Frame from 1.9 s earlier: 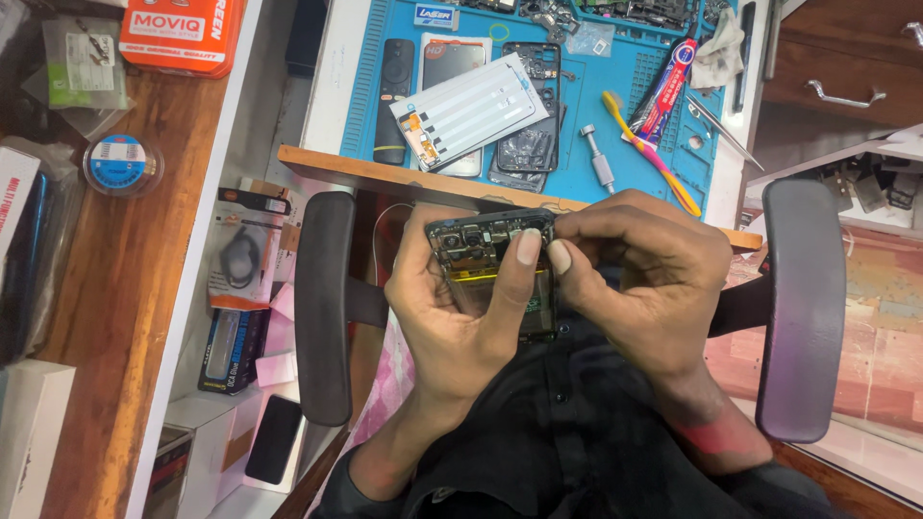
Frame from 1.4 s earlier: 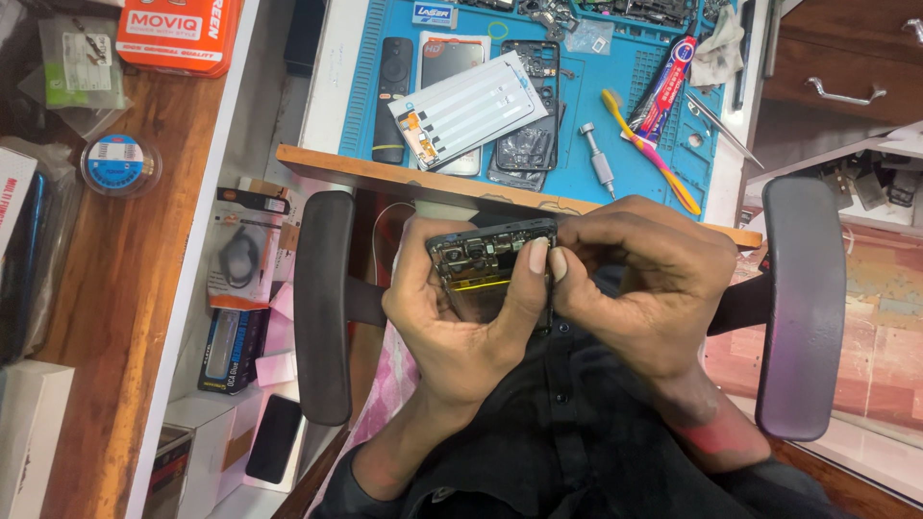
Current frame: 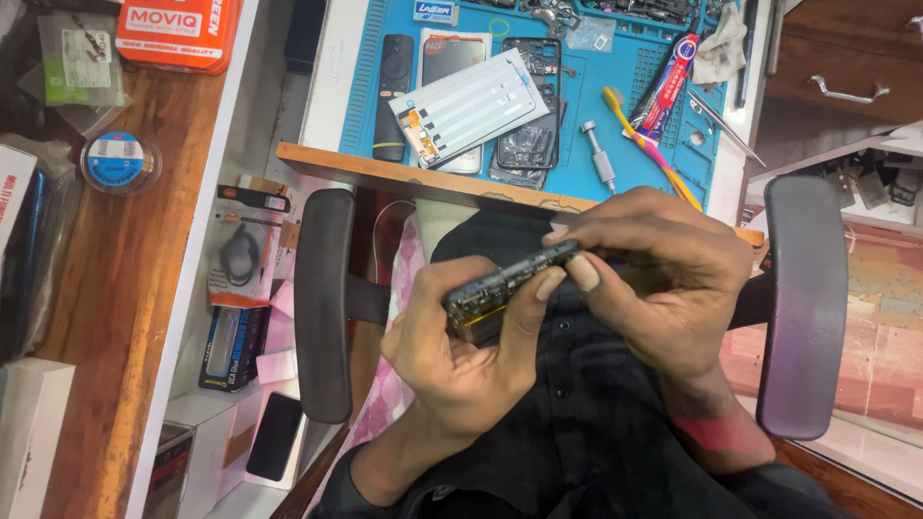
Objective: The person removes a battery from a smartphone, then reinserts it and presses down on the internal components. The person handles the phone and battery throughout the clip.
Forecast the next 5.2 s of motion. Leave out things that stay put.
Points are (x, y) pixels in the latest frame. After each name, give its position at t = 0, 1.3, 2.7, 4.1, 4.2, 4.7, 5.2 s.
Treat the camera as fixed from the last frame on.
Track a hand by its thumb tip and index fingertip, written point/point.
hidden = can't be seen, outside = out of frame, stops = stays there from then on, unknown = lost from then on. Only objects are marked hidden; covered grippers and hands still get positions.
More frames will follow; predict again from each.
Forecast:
black smartphone with exposed internals: (509, 290) (534, 332) (508, 294) (538, 336) (538, 338) (514, 344) (514, 365)
left hand: (546, 278)/(498, 271) (570, 314)/(517, 310) (545, 283)/(497, 281) (580, 323)/(522, 322) (579, 325)/(521, 323) (573, 331)/(494, 315) (583, 359)/(486, 331)
right hand: (573, 258)/(573, 233) (580, 295)/(575, 266) (564, 260)/(563, 240) (584, 301)/(582, 275) (583, 303)/(581, 276) (577, 312)/(580, 279) (578, 332)/(581, 298)

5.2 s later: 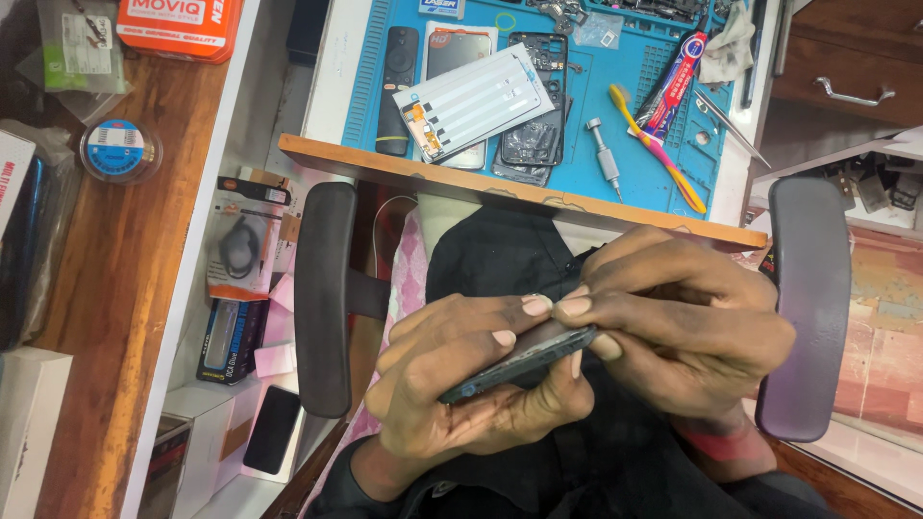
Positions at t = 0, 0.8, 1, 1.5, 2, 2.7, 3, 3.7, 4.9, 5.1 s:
black smartphone with exposed internals: (519, 363) (539, 354) (541, 353) (540, 352) (546, 359) (545, 347) (539, 350) (552, 352) (509, 300) (510, 305)
left hand: (589, 358)/(492, 328) (599, 348)/(519, 325) (597, 352)/(520, 331) (594, 340)/(520, 326) (593, 350)/(523, 328) (588, 330)/(529, 318) (590, 338)/(520, 321) (595, 339)/(531, 324) (567, 293)/(505, 274) (568, 299)/(501, 282)
right hand: (584, 331)/(587, 296) (596, 323)/(586, 294) (590, 322)/(585, 301) (588, 326)/(584, 305) (594, 336)/(586, 307) (594, 319)/(580, 297) (592, 327)/(584, 289) (598, 327)/(587, 303) (573, 277)/(571, 255) (577, 283)/(571, 264)

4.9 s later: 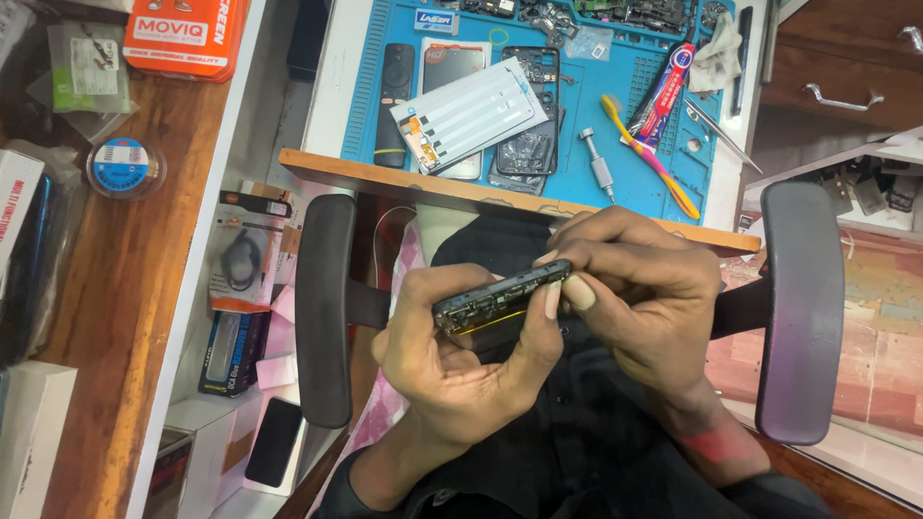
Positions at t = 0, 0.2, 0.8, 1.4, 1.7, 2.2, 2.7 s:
black smartphone with exposed internals: (500, 304) (501, 310) (516, 329) (505, 299) (510, 296) (513, 293) (514, 289)
left hand: (555, 296)/(495, 279) (556, 302)/(491, 287) (577, 323)/(504, 309) (537, 261)/(499, 244) (544, 264)/(506, 256) (551, 273)/(510, 262) (553, 271)/(516, 261)
right hand: (563, 281)/(560, 260) (566, 287)/(561, 268) (571, 306)/(572, 279) (567, 253)/(557, 227) (567, 249)/(564, 226) (570, 256)/(565, 238) (569, 249)/(564, 231)

